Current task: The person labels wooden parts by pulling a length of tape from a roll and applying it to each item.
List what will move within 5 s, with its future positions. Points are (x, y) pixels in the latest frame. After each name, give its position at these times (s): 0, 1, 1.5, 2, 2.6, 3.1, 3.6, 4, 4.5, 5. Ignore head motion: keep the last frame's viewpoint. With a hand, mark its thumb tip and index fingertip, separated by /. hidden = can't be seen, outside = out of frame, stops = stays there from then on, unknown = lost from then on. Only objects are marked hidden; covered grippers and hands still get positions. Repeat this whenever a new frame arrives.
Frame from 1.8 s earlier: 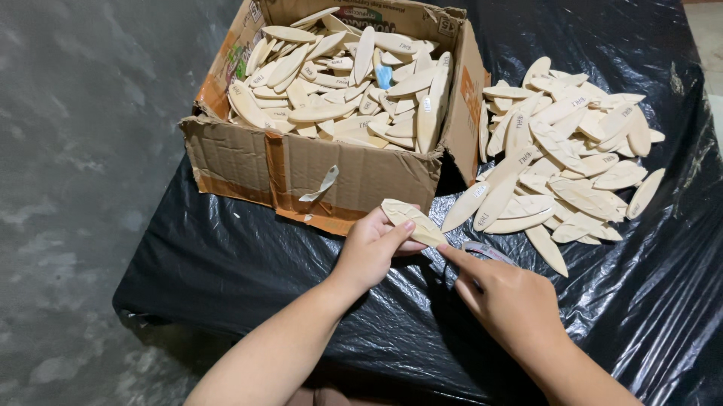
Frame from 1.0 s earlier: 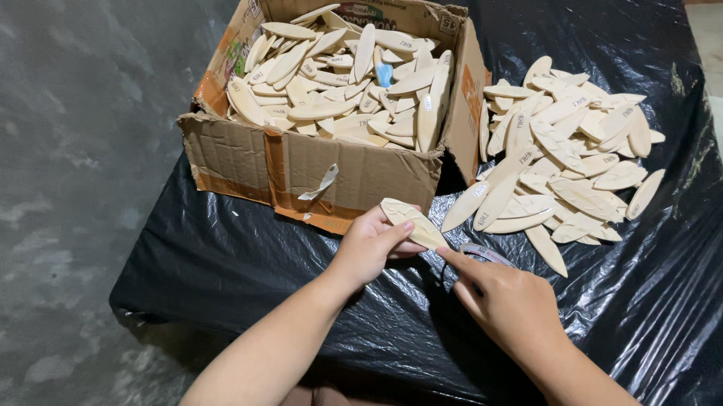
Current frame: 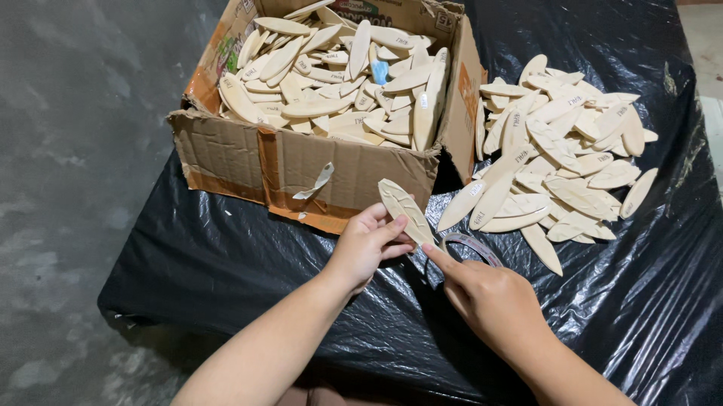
oval wooden surfboard piece: (406, 213) (411, 220) (400, 223) (398, 223) (398, 225) (401, 236) (403, 235) (409, 237) (398, 224) (394, 229)
thin roll of tape: (468, 258) (474, 268) (471, 264) (473, 262) (471, 265) (465, 265) (463, 250) (457, 266) (449, 267) (462, 276)
left hand: (405, 220)/(411, 208) (408, 223)/(416, 214) (422, 245)/(430, 219) (418, 246)/(428, 223) (419, 247)/(426, 229) (416, 234)/(430, 232) (432, 267)/(432, 250) (427, 275)/(433, 262) (429, 254)/(428, 246) (435, 251)/(430, 244)
right hand: (450, 283)/(427, 247) (446, 290)/(425, 259) (446, 288)/(423, 251) (450, 282)/(432, 258) (450, 284)/(428, 257) (449, 279)/(454, 248) (451, 279)/(438, 254) (435, 280)/(436, 280) (434, 284)/(431, 270) (446, 277)/(445, 270)

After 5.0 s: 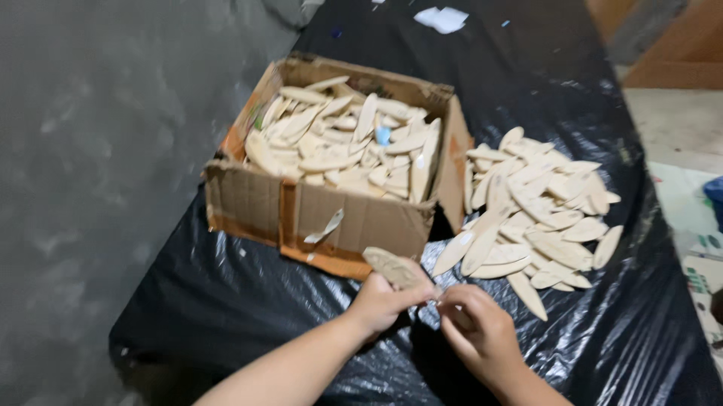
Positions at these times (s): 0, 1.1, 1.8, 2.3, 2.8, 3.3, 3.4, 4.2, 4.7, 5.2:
oval wooden surfboard piece: (396, 270) (397, 270) (534, 246) stops
thin roll of tape: (458, 312) hidden (554, 256) (570, 237) (437, 295) (447, 323) (447, 329) (469, 350) (479, 345) (458, 368)
left hand: (433, 290)/(428, 284) (427, 289)/(423, 288) (445, 315)/(446, 269) (444, 316)/(450, 302) (450, 316)/(443, 278) (456, 324)/(451, 293) (455, 324)/(447, 298) (435, 290)/(434, 292) (431, 288)/(430, 289) (385, 241)/(384, 242)
right hand: (443, 313)/(442, 307) (459, 292)/(464, 295) (534, 246)/(557, 241) (571, 248)/(598, 243) (451, 306)/(446, 295) (459, 302)/(461, 300) (461, 304)/(462, 304) (444, 305)/(445, 302) (445, 306)/(441, 305) (444, 324)/(433, 333)

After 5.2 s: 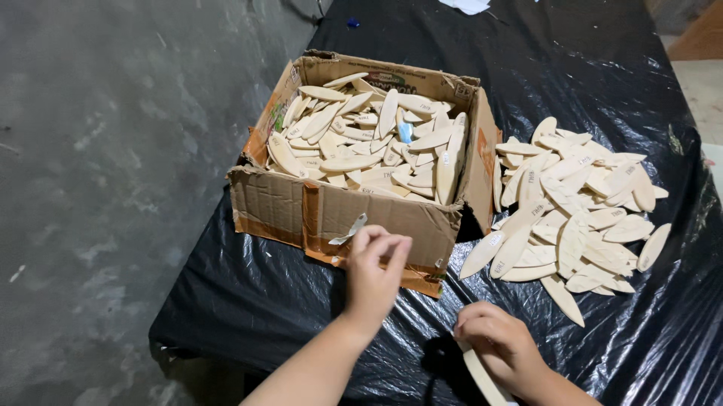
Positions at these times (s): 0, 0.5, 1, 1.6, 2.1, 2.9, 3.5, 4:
thin roll of tape: (487, 378) (483, 393) (476, 389) (440, 376) (446, 369) (474, 346) (486, 356) (530, 371)
oval wooden surfboard piece: hidden hidden hidden hidden hidden hidden (420, 136) (417, 279)
left hand: (409, 244)/(408, 245) (419, 253)/(414, 253) (409, 247)/(416, 247) (410, 252)/(404, 249) (395, 245)/(407, 228) (413, 143)/(412, 136) (408, 133)/(417, 130) (408, 257)/(411, 233)
right hand: (472, 331)/(461, 340) (470, 336)/(462, 341) (469, 333)/(459, 336) (467, 336)/(456, 337) (474, 331)/(466, 338) (490, 318)/(492, 320) (501, 309)/(502, 311) (500, 319)/(500, 317)

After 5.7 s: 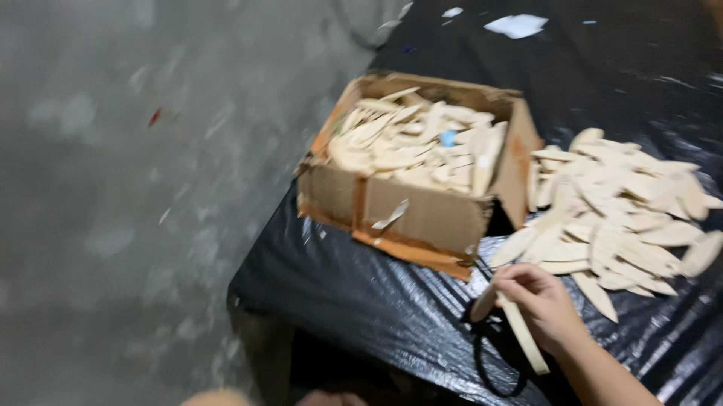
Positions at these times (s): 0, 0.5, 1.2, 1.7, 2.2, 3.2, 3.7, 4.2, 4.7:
thin roll of tape: (523, 336) (521, 339) (538, 325) (536, 326) (538, 333) (534, 323) (537, 320) (543, 330) (516, 344)
oval wooden surfboard piece: (486, 301) (483, 307) (502, 286) (498, 302) (500, 302) (501, 301) (502, 301) (501, 303) (489, 308)
right hand: (500, 284)/(501, 284) (492, 289)/(494, 288) (509, 274)/(510, 273) (507, 276)/(509, 275) (505, 283)/(505, 277) (511, 279)/(529, 269) (515, 276)/(538, 271) (508, 276)/(532, 270) (503, 283)/(519, 276)

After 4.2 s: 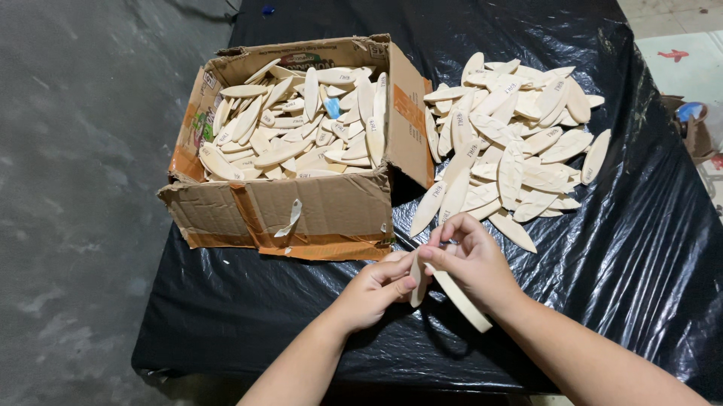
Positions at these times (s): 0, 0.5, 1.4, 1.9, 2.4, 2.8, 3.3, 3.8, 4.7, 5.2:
thin roll of tape: (462, 300) (441, 318) (374, 265) (379, 280) (388, 278) (387, 281) (391, 285) (394, 281) (404, 266) (408, 260)
oval wooden surfboard piece: (419, 279) (408, 288) (352, 253) (337, 251) (342, 252) (343, 253) (345, 251) (337, 253) (346, 248) (345, 242)
left hand: (414, 280)/(419, 250) (417, 265)/(418, 253) (337, 226)/(346, 221) (316, 223)/(323, 216) (317, 223)/(325, 219) (322, 224)/(329, 226) (325, 225)/(336, 217) (312, 229)/(326, 217) (340, 232)/(346, 224) (335, 228)/(347, 226)
right hand: (420, 250)/(444, 236) (418, 256)/(434, 244) (385, 305)/(397, 287) (400, 290)/(413, 306) (397, 287)/(413, 297) (395, 289)/(408, 298) (402, 290)/(413, 304) (405, 284)/(419, 296) (407, 278)/(412, 288) (414, 272)/(413, 278)

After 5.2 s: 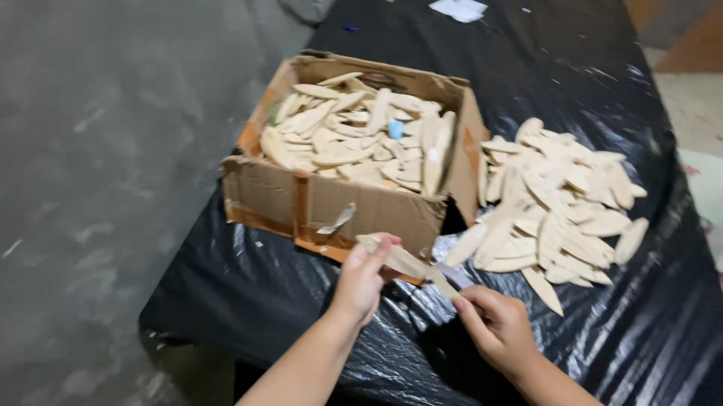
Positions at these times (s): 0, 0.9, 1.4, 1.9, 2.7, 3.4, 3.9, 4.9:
thin roll of tape: (454, 289) (454, 288) (450, 285) (448, 289) (450, 290) (439, 290) (439, 295) (465, 284)
oval wooden surfboard piece: (392, 256) (393, 257) (392, 256) (390, 255) (401, 249) (386, 248) (389, 250) (414, 273)
left hand: (386, 240)/(396, 242) (402, 250)/(406, 246) (403, 247)/(401, 241) (409, 252)/(404, 245) (425, 268)/(417, 257) (418, 259)/(413, 261) (420, 262)/(417, 256) (405, 263)/(390, 238)
right hand: (459, 301)/(454, 308) (458, 300)/(455, 310) (457, 297)/(454, 306) (455, 301)/(453, 310) (454, 299)/(452, 309) (449, 302)/(444, 320) (441, 308)/(439, 321) (455, 295)/(459, 289)

